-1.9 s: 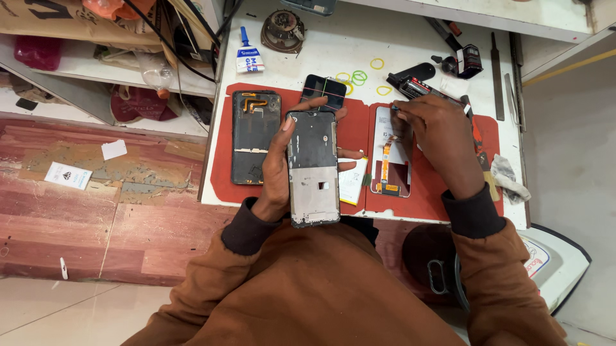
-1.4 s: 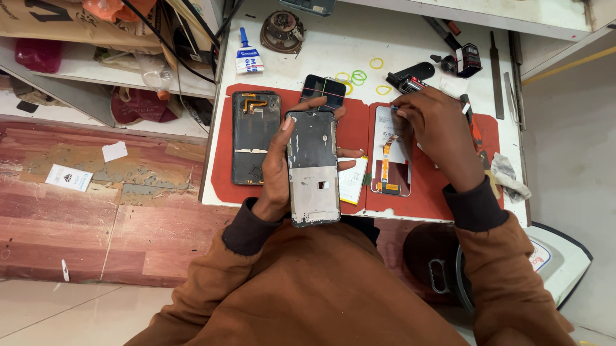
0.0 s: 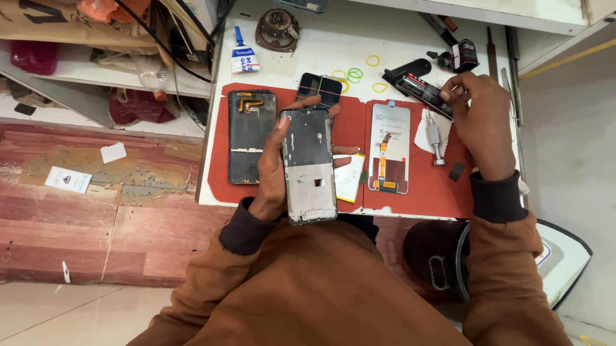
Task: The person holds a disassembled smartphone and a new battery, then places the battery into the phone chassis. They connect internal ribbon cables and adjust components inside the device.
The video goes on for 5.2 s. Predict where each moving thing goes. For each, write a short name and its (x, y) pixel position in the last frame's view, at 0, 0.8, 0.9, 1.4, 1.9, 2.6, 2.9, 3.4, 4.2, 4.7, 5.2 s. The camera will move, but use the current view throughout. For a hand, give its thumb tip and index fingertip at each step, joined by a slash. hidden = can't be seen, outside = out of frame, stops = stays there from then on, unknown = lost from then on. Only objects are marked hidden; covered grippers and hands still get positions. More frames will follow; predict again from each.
smartphone chassis with circuit board: (308, 166) (310, 165) (311, 165) (312, 165) (311, 164) (306, 160) (308, 161) (307, 161) (274, 131) (288, 133) (318, 136)
replacement screen with orange ribbon cable: (390, 148) (390, 148) (390, 148) (393, 146) (405, 142) (439, 108) (470, 101) (445, 120) (417, 147) (363, 146) (360, 143)
left hand: (281, 118)/(318, 98) (284, 118)/(319, 98) (284, 118)/(319, 98) (286, 120)/(321, 99) (284, 119)/(317, 98) (271, 113)/(308, 93) (277, 115)/(312, 96) (277, 114)/(313, 97) (204, 100)/(246, 54) (242, 138)/(260, 60) (305, 158)/(300, 67)
right hand: (446, 91)/(450, 89) (417, 140)/(405, 118) (419, 119)/(405, 103) (404, 101)/(404, 97) (427, 124)/(437, 82) (444, 116)/(448, 113) (492, 104)/(476, 93) (511, 143)/(444, 74) (372, 201)/(426, 136) (338, 203)/(384, 114) (341, 203)/(382, 111)

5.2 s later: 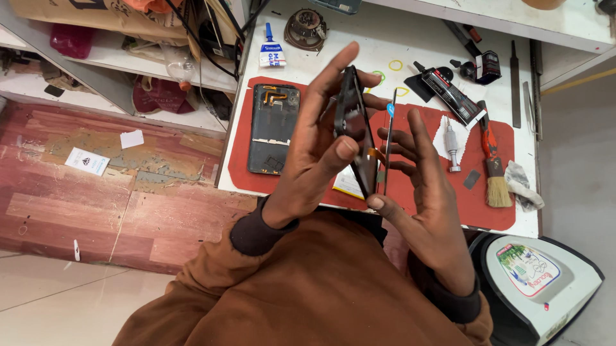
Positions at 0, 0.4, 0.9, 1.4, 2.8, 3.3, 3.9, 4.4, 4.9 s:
smartphone chassis with circuit board: (355, 130) (363, 142) (365, 142) (363, 139) (322, 123) (321, 125) (321, 125) (329, 131) (332, 133)
replacement screen with orange ribbon cable: (389, 142) (393, 145) (385, 146) (382, 139) (344, 116) (343, 118) (344, 118) (346, 121) (345, 126)
left hand: (344, 149)/(341, 63) (373, 156)/(360, 74) (374, 142)/(358, 74) (373, 156)/(350, 62) (336, 129)/(303, 55) (338, 134)/(305, 60) (338, 136)/(303, 60) (349, 150)/(310, 63) (354, 160)/(316, 63)
right hand: (366, 199)/(414, 113) (376, 205)/(396, 121) (378, 201)/(384, 122) (382, 188)/(379, 113) (356, 175)/(344, 95) (353, 178)/(341, 95) (354, 180)/(346, 94) (360, 186)/(351, 103) (359, 191)/(355, 103)

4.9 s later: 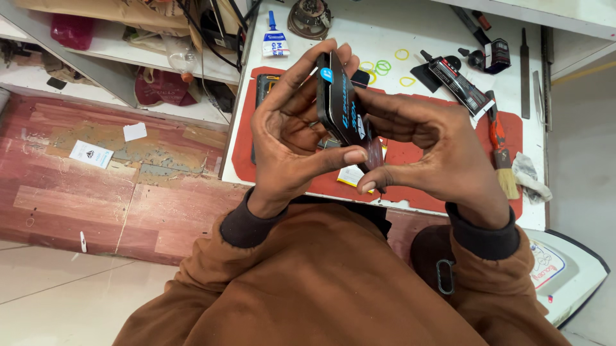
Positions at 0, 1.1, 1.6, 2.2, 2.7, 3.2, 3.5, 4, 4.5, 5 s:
smartphone chassis with circuit board: (337, 125) (352, 116) (364, 118) (336, 107) (337, 110) (342, 119) (347, 125) (355, 135) (364, 138) (344, 142)
replacement screen with orange ribbon cable: (350, 117) (357, 114) (366, 116) (336, 106) (337, 109) (342, 122) (347, 129) (355, 144) hidden hidden
left hand: (359, 153)/(321, 50) (326, 110)/(341, 92) (314, 106)/(328, 86) (257, 97)/(271, 70) (266, 103)/(275, 73) (313, 126)/(281, 74) (323, 134)/(296, 85) (315, 143)/(297, 84) (332, 155)/(292, 52) (335, 152)/(290, 61)
right hand: (364, 185)/(361, 93) (354, 155)/(378, 81) (366, 171)/(409, 83) (412, 126)/(411, 109) (406, 126)/(410, 115) (410, 136)/(415, 127) (406, 133)/(404, 136) (390, 158)/(403, 139) (411, 147)/(420, 150) (391, 160)/(401, 157)

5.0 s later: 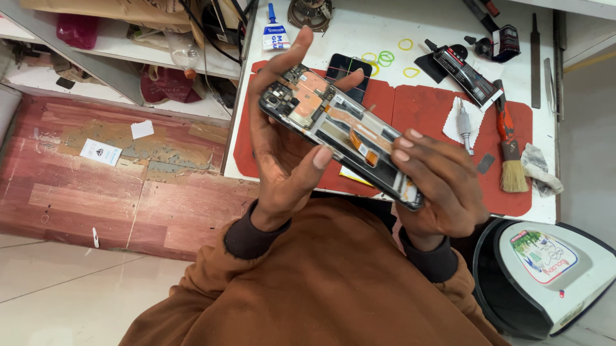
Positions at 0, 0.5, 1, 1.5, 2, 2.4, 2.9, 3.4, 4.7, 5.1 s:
smartphone chassis with circuit board: (342, 136) (329, 138) (308, 124) (305, 120) (320, 130) (331, 132) (316, 117) (335, 130) (346, 134) (340, 132)
tiny white sticker: hidden hidden hidden hidden (448, 126) (414, 121) (408, 113) stops
left hand: (331, 146)/(284, 53) (313, 154)/(233, 46) (260, 106)/(293, 52) (271, 127)/(323, 83) (275, 104)/(314, 49) (290, 94)/(332, 54) (281, 95)/(329, 87) (309, 124)/(316, 52) (336, 140)/(325, 55) (328, 132)/(321, 51)
right hand: (392, 153)/(402, 150) (377, 157)/(421, 139) (346, 184)/(371, 153) (347, 184)/(353, 166) (438, 114)/(438, 117) (428, 121)/(424, 120) (355, 177)/(357, 162) (349, 168)/(350, 147) (353, 133)/(370, 116) (353, 140)/(395, 113)

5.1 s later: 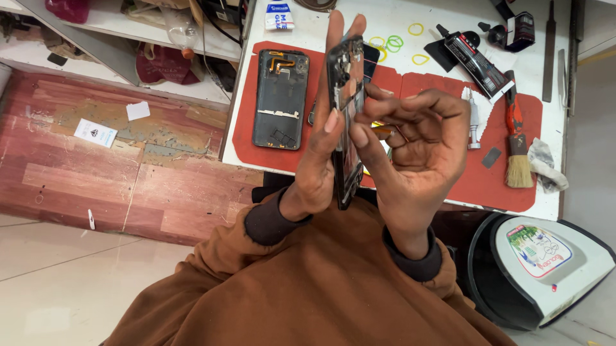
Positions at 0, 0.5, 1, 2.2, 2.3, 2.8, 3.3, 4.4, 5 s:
smartphone chassis with circuit board: (347, 120) (338, 117) (342, 118) (348, 125) (346, 124) (343, 128) (348, 132) stops
left hand: (336, 120)/(330, 31) (328, 118)/(318, 39) (331, 120)/(335, 49) (335, 125)/(341, 54) (333, 122)/(337, 55) (334, 112)/(333, 52) (332, 118)/(335, 49) (334, 120)/(336, 54) (341, 120)/(343, 54)
right hand: (359, 130)/(406, 102) (355, 132)/(397, 117) (350, 132)/(365, 108) (352, 135)/(359, 111) (350, 139)/(355, 115) (359, 154)/(350, 117) (362, 147)/(363, 112) (354, 140)/(359, 113) (355, 150)/(357, 132)

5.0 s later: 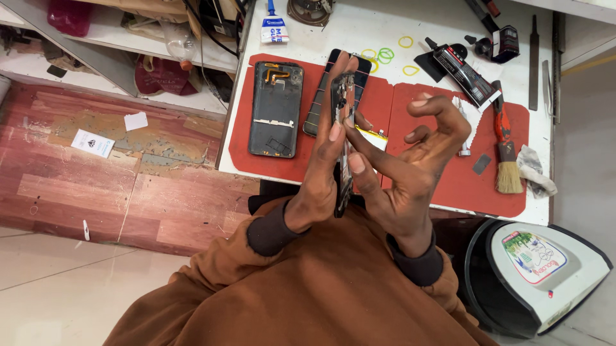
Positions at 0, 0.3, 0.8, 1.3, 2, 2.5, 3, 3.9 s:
smartphone chassis with circuit board: (344, 142) (342, 144) (346, 142) (357, 148) (355, 133) (357, 135) (355, 139) (345, 138)
left hand: (337, 127)/(338, 63) (321, 125)/(347, 82) (328, 122)/(357, 83) (319, 125)/(361, 124) (332, 112)/(351, 99) (352, 136)/(344, 89) (350, 139)/(340, 94) (336, 126)/(334, 94)
right hand: (351, 156)/(353, 138) (371, 151)/(359, 125) (327, 181)/(356, 130) (339, 178)/(425, 74) (348, 126)/(355, 107) (352, 120)/(356, 107) (353, 126)/(358, 107) (357, 111)/(353, 100)

